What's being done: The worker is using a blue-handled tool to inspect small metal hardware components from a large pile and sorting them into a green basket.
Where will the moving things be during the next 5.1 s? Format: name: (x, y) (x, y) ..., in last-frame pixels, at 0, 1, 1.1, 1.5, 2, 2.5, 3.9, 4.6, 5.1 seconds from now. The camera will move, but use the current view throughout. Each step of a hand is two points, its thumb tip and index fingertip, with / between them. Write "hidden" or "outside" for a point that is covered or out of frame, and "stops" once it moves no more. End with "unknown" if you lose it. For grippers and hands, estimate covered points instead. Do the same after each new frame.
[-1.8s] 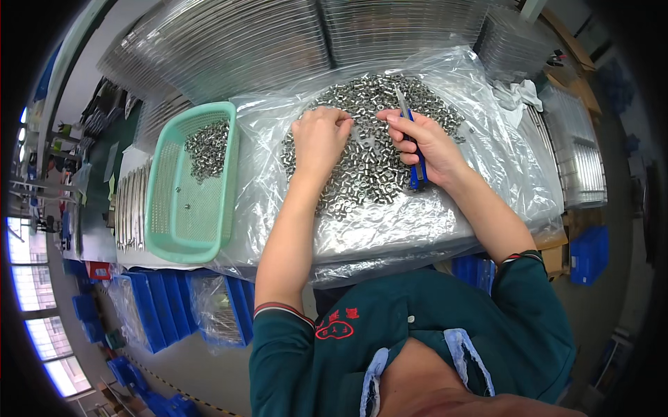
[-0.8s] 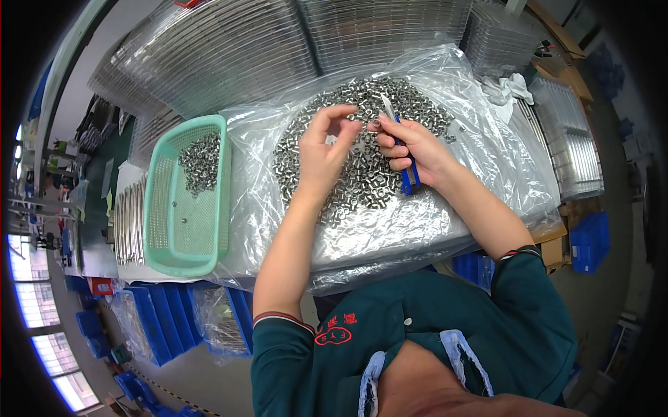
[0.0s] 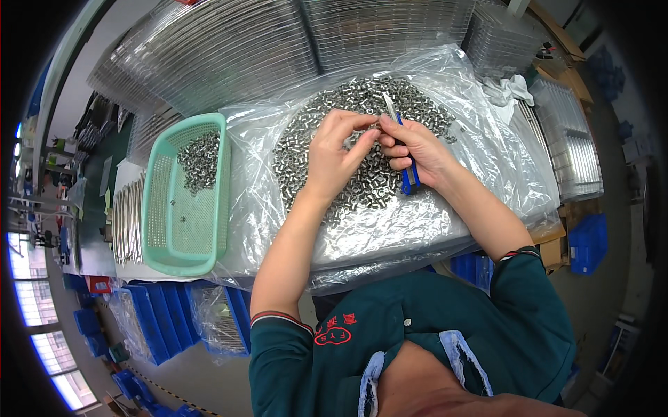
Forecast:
small metal fitting: (378, 125) (375, 122) (375, 122) (378, 124) (355, 113) (360, 117) (376, 126) hidden hidden
left hand: (374, 132)/(372, 122) (373, 129)/(372, 116) (371, 129)/(369, 116) (374, 131)/(369, 118) (354, 121)/(352, 108) (357, 123)/(354, 112) (372, 131)/(368, 113) (336, 123)/(332, 119) (332, 141)/(327, 137)
right hand: (384, 115)/(385, 131) (384, 121)/(381, 123) (383, 121)/(381, 123) (385, 119)/(382, 129) (398, 103)/(383, 109) (383, 128)/(382, 123) (381, 122)/(376, 129) (388, 113)/(376, 122) (382, 122)/(369, 124)

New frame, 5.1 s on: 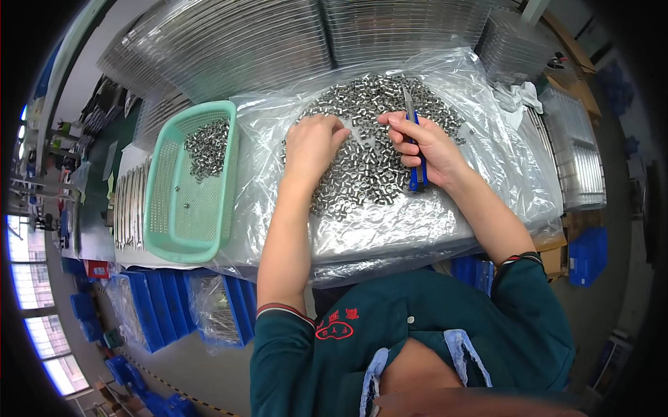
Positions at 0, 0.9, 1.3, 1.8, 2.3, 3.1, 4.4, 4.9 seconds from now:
left hand: (342, 135)/(338, 131) (375, 127)/(369, 99) (359, 126)/(352, 106) (381, 129)/(380, 114) (383, 129)/(380, 118) (382, 126)/(378, 112) (352, 136)/(350, 129) (377, 130)/(376, 119)
right hand: (394, 119)/(381, 120) (391, 118)/(387, 129) (395, 114)/(382, 126) (394, 116)/(390, 128) (394, 117)/(392, 128) (395, 120)/(388, 121) (395, 117)/(379, 121) (390, 122)/(386, 126)

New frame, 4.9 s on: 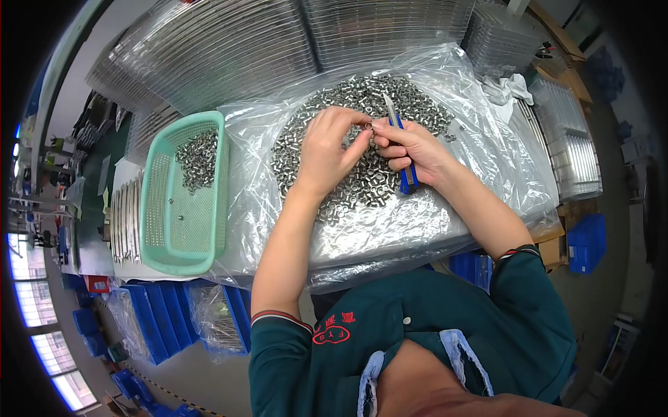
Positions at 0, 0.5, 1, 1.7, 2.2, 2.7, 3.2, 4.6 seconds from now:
blue utility knife: (402, 146) (403, 144) (403, 145) (403, 146) (407, 136) (398, 131) (398, 127) (404, 143)
small metal fitting: (369, 126) (375, 123) (374, 124) (373, 121) (359, 113) (354, 112) (356, 113) (376, 121)
left hand: (366, 132)/(363, 121) (353, 125)/(350, 125) (366, 130)/(366, 119) (368, 129)/(367, 118) (355, 117)/(357, 110) (350, 116)/(351, 106) (352, 117)/(354, 108) (339, 119)/(339, 109)
right hand: (377, 123)/(374, 128) (384, 114)/(369, 127) (381, 118)/(379, 129) (380, 121)/(379, 129) (395, 104)/(380, 112) (380, 127)/(376, 114) (385, 122)/(383, 107) (384, 113)/(375, 126)

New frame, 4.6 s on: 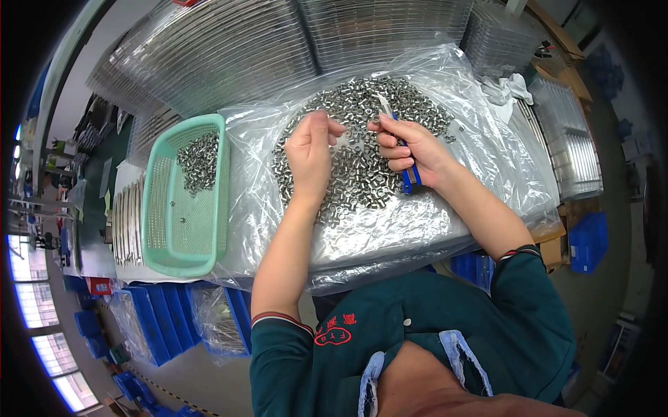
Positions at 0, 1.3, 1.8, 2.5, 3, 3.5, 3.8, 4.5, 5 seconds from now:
left hand: (338, 122)/(337, 112) (373, 131)/(370, 118) (319, 109)/(319, 100) (368, 125)/(364, 113) (371, 131)/(368, 116) (346, 126)/(339, 123) (368, 129)/(361, 119) (370, 131)/(367, 119) (367, 130)/(367, 115)

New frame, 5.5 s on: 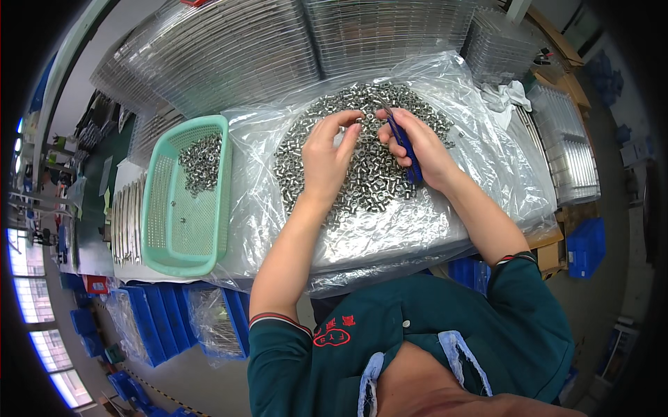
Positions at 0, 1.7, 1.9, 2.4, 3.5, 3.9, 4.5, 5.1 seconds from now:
small metal fitting: (361, 118) (372, 128) (375, 129) hidden hidden hidden hidden hidden
left hand: (359, 126)/(356, 114) (366, 133)/(364, 118) (371, 136)/(368, 118) (223, 119)/(248, 103) (345, 124)/(345, 114) (368, 132)/(372, 123) (341, 122)/(342, 118) (374, 137)/(371, 125)
right hand: (394, 112)/(378, 118) (381, 127)/(375, 134) (382, 126)/(379, 134) (384, 126)/(366, 132) (381, 127)/(367, 128) (379, 128)/(378, 132) (388, 117)/(370, 132) (384, 124)/(380, 134)

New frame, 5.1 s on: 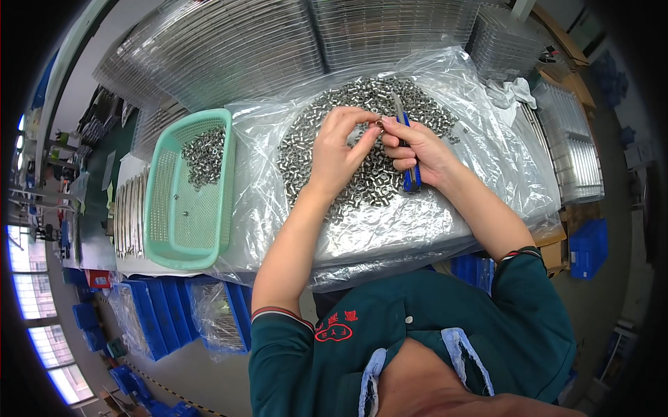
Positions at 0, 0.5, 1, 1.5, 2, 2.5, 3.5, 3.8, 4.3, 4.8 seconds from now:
left hand: (377, 131)/(374, 119) (375, 130)/(375, 118) (375, 131)/(372, 119) (377, 131)/(371, 119) (373, 129)/(372, 117) (376, 130)/(377, 116) (228, 109)/(255, 93) (327, 116)/(325, 108) (333, 126)/(330, 121) (355, 136)/(349, 131)

